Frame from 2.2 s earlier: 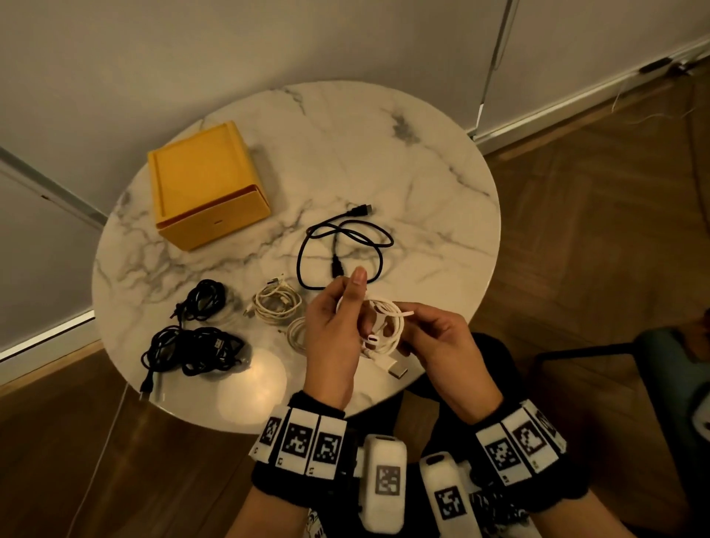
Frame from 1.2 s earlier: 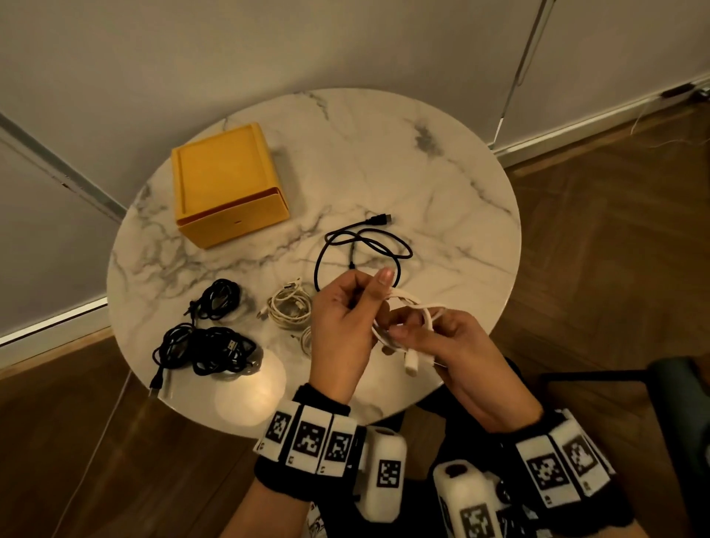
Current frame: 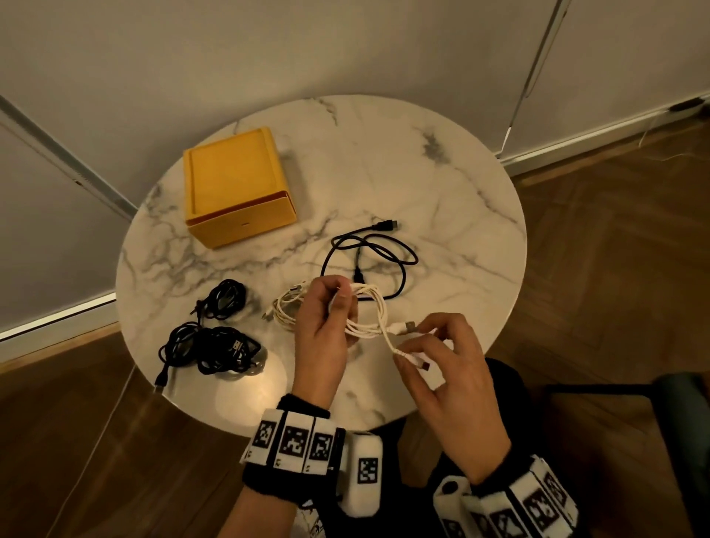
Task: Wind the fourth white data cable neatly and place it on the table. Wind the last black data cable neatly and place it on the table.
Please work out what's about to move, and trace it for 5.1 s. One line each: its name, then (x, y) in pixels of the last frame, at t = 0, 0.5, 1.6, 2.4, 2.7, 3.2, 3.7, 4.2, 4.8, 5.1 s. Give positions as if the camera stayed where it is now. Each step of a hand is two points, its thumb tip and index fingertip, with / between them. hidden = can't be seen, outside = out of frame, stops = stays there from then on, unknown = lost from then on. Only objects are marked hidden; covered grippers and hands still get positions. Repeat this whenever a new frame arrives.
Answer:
coiled white USB cable: (364, 312) (337, 374) (325, 382) stops
black HDMI cable: (369, 258) (369, 258) (369, 258) (450, 264) (453, 304) (506, 348) (467, 331) (410, 285) (377, 283) (420, 310)
left hand: (341, 285)/(350, 291) (320, 373)/(326, 352) (313, 313)/(318, 313) (420, 233)/(428, 228) (425, 262)/(433, 274) (454, 332)/(457, 340) (423, 277)/(426, 290) (290, 214)/(302, 249) (322, 232)/(344, 222) (391, 267)/(412, 258)
right hand: (399, 357)/(402, 356) (387, 372)/(381, 371) (400, 330)/(395, 336) (467, 302)/(460, 286) (500, 292)/(495, 263) (473, 291)/(459, 321) (493, 322)/(471, 334) (599, 322)/(582, 356) (571, 377)/(555, 359) (530, 264)/(520, 246)

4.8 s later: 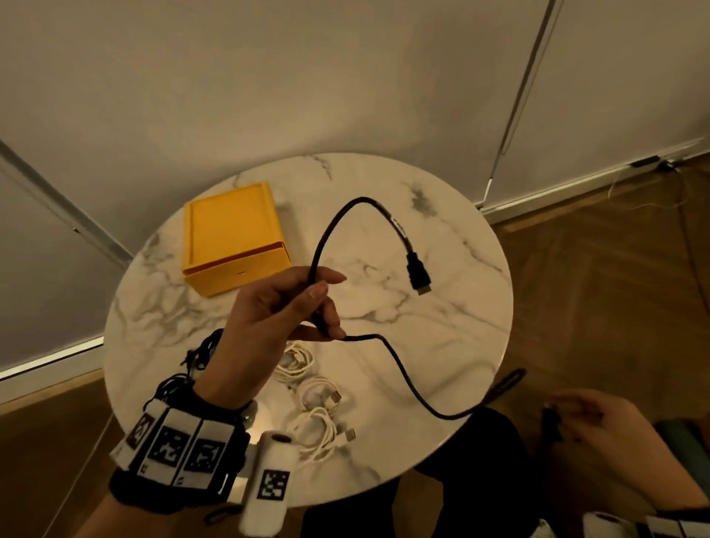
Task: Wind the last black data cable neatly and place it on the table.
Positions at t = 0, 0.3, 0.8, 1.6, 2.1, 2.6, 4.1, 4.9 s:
black HDMI cable: (372, 337) (414, 364) (451, 356) (378, 300) (311, 316) (295, 371) (305, 391) (274, 356)
left hand: (319, 289)/(340, 279) (384, 322)/(404, 313) (434, 389)/(438, 380) (346, 283)/(382, 313) (264, 280)/(314, 301) (288, 316)/(314, 276) (287, 344)/(308, 377) (260, 306)/(297, 284)
right hand: (565, 427)/(548, 408) (515, 317)/(504, 300) (443, 339)/(438, 361) (399, 305)/(394, 325) (347, 346)/(329, 348) (306, 441)/(279, 405) (311, 334)/(320, 371) (306, 419)/(300, 410)

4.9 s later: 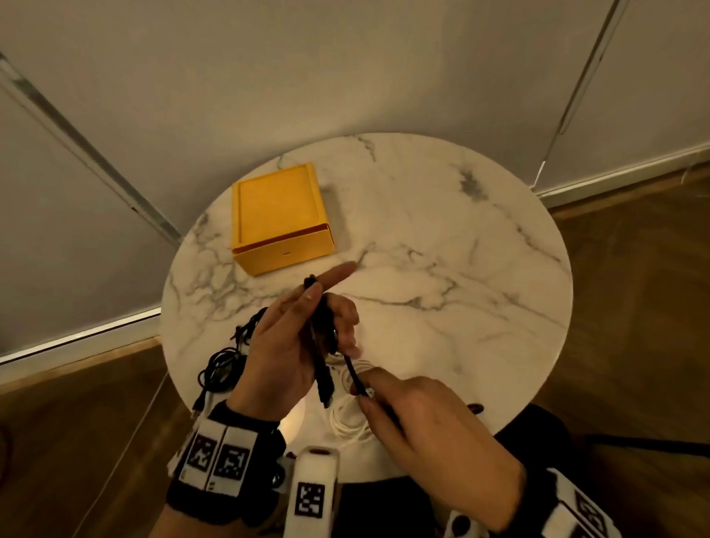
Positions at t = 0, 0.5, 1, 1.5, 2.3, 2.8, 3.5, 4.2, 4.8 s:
black HDMI cable: (330, 338) (333, 355) (348, 335) (409, 384) (402, 388) (359, 354) (340, 369) (357, 380) (351, 492)
left hand: (317, 288)/(352, 267) (320, 301)/(350, 294) (332, 292)/(347, 288) (415, 337)/(413, 412) (386, 325)/(424, 359) (332, 305)/(368, 320) (326, 314)/(367, 318) (391, 391)/(381, 414) (352, 479)/(326, 521)
right hand: (362, 404)/(352, 394) (347, 419)/(355, 418) (351, 432)/(353, 422) (396, 406)/(428, 385) (387, 311)/(417, 369) (382, 324)/(393, 363) (350, 466)/(340, 411) (358, 521)/(346, 488) (366, 513)/(347, 485)

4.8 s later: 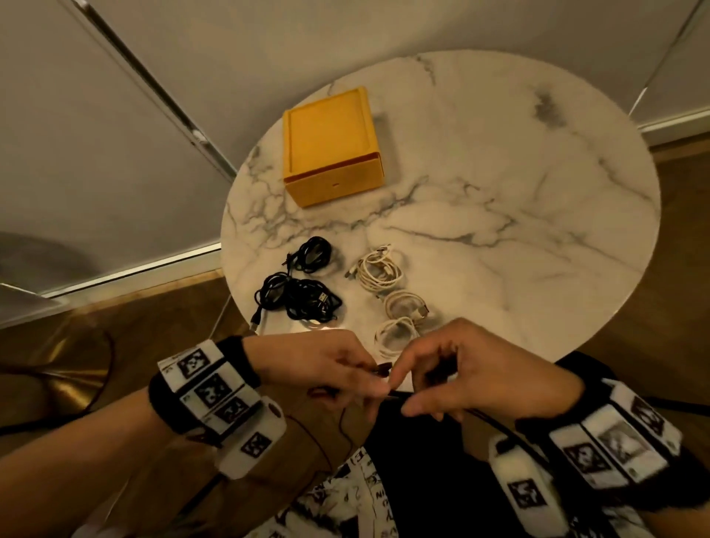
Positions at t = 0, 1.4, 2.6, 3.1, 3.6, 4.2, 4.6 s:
black HDMI cable: (390, 390) (409, 310) (403, 283) (409, 312) (417, 310) (424, 309) (435, 299)
left hand: (392, 379)/(366, 412) (420, 272)/(428, 308) (428, 297)/(430, 300) (418, 309)/(420, 324) (418, 302)/(426, 294) (408, 278)/(411, 286) (415, 266)/(432, 259)
right hand: (403, 408)/(387, 385) (438, 296)/(428, 281) (426, 340)/(418, 338) (443, 297)/(435, 305) (437, 316)/(435, 286) (427, 293)/(420, 300) (451, 263)/(433, 281)

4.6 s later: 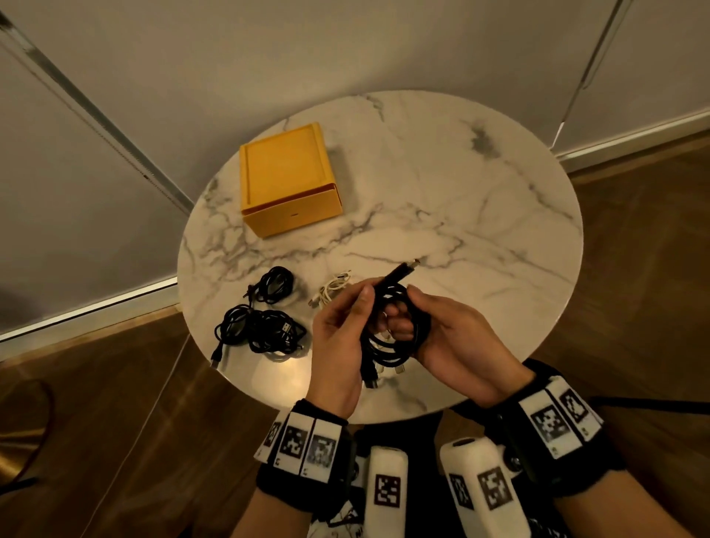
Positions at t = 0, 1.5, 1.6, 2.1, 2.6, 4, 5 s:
black HDMI cable: (394, 324) (395, 310) (388, 315) (410, 318) (394, 338) (399, 242) (407, 234)
left hand: (373, 293)/(389, 286) (364, 353)/(358, 372) (364, 336)/(367, 347) (368, 346)/(383, 349) (394, 344)/(384, 308) (404, 266)/(411, 251) (369, 230)/(361, 231)
right hand: (406, 288)/(391, 307) (441, 280)/(433, 303) (433, 285)/(426, 309) (426, 289)/(426, 320) (398, 307)/(396, 341) (423, 278)/(417, 302) (474, 262)/(480, 261)

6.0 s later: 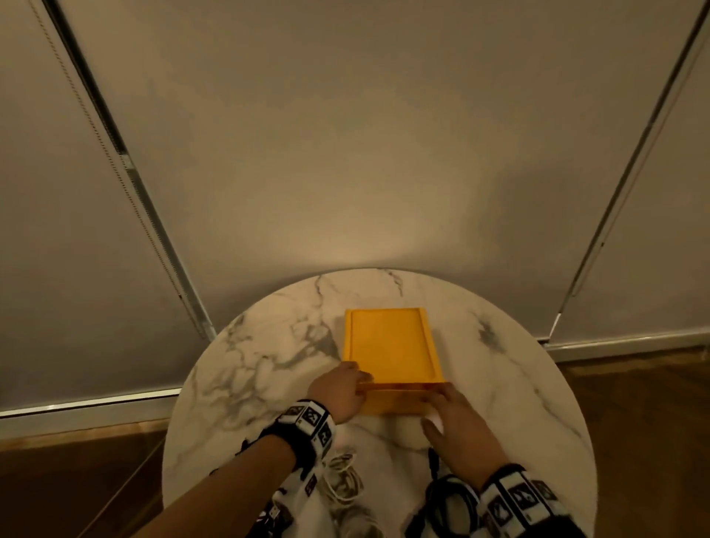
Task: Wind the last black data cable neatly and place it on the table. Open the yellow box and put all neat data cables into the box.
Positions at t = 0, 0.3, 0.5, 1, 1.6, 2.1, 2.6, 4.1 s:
yellow drawer box: (392, 357) (392, 357) (390, 353) (381, 356) (385, 371) (385, 374) (389, 380) (389, 380)
coiled off-white cable: (343, 477) (343, 477) (343, 477) (343, 477) (343, 477) (343, 477) (343, 477) (312, 490)
small coiled white cable: (357, 522) (357, 522) (357, 522) (357, 522) (357, 522) (357, 522) (357, 522) (312, 517)
left hand: (367, 394)/(374, 382) (382, 383)/(381, 361) (384, 381)/(390, 355) (375, 375)/(382, 348) (377, 382)/(383, 354) (376, 381)/(381, 350) (335, 473)/(301, 477) (315, 495)/(322, 466)
right hand: (423, 421)/(418, 397) (388, 423)/(381, 399) (387, 411)/(382, 382) (379, 430)/(376, 408) (376, 469)/(381, 446) (381, 466)/(381, 433) (486, 491)/(480, 474) (343, 512)/(325, 491)

